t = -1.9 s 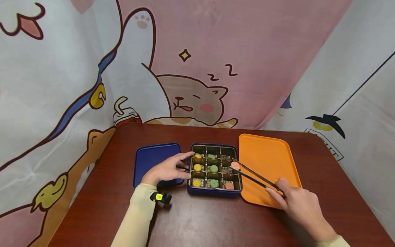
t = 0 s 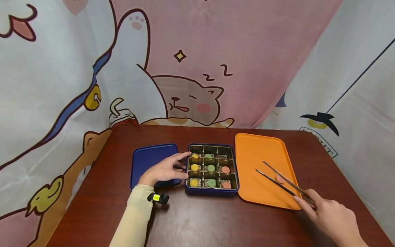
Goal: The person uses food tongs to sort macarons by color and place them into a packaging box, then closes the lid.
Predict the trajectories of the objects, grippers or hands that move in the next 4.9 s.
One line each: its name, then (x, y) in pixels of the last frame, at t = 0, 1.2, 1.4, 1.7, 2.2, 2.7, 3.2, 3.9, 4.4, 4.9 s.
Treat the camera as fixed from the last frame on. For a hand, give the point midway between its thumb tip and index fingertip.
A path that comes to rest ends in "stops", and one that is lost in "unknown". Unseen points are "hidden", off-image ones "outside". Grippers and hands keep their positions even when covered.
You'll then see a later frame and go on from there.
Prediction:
metal food tongs: (293, 190) (306, 198) (307, 199) (307, 199) (305, 198) (299, 193) (285, 185) (266, 175) (254, 169) (250, 166)
pink macaron: (280, 178) (280, 178) (280, 179) (280, 179) (278, 178) (272, 173) (258, 165) (239, 157) (228, 153) (223, 158)
right hand: (305, 199) (323, 216) (322, 216) (323, 215) (321, 214) (315, 207) (300, 197) (280, 185) (268, 179) (263, 176)

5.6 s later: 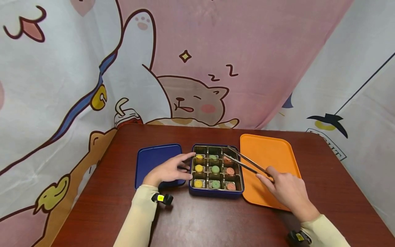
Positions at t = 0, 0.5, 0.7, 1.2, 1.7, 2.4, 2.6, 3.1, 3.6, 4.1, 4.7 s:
metal food tongs: (256, 169) (271, 170) (280, 170) (307, 175) (329, 184) (333, 187) (333, 187) (333, 188) (334, 188) stops
right hand: (269, 178) (280, 177) (289, 178) (316, 182) (338, 194) (343, 198) (342, 199) (341, 201) (340, 200) (338, 190) (285, 166)

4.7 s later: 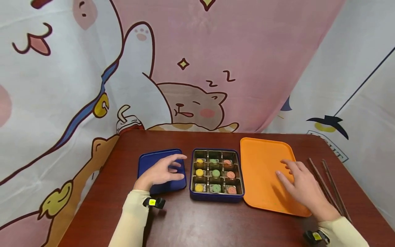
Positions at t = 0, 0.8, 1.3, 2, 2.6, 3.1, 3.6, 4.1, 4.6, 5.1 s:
blue square box lid: (161, 170) (161, 170) (161, 170) (161, 172) (158, 172) (157, 173) (161, 169) (170, 167) (175, 168) (187, 169)
left hand: (190, 168) (155, 172) (148, 178) (144, 177) (142, 176) (140, 174) (143, 170) (151, 167) (156, 168) (168, 170)
right hand: (284, 168) (223, 163) (204, 167) (201, 168) (200, 169) (200, 169) (199, 169) (199, 164) (202, 167) (214, 169)

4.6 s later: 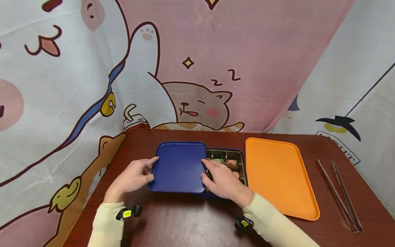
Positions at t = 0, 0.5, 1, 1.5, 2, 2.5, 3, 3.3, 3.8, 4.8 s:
blue square box lid: (179, 167) (190, 168) (208, 168) (222, 169) (224, 170) (225, 170) (227, 160) (225, 165) (224, 168) (221, 170)
left hand: (160, 167) (172, 169) (189, 167) (202, 168) (205, 170) (203, 168) (201, 164) (204, 156) (208, 156) (205, 158)
right hand: (205, 167) (217, 169) (236, 170) (250, 171) (253, 171) (257, 171) (259, 168) (254, 158) (251, 156) (247, 158)

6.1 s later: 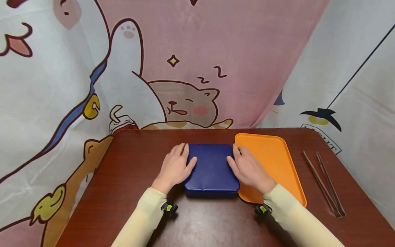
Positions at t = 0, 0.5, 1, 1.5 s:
right hand: (235, 151) (225, 154) (224, 155) (224, 157)

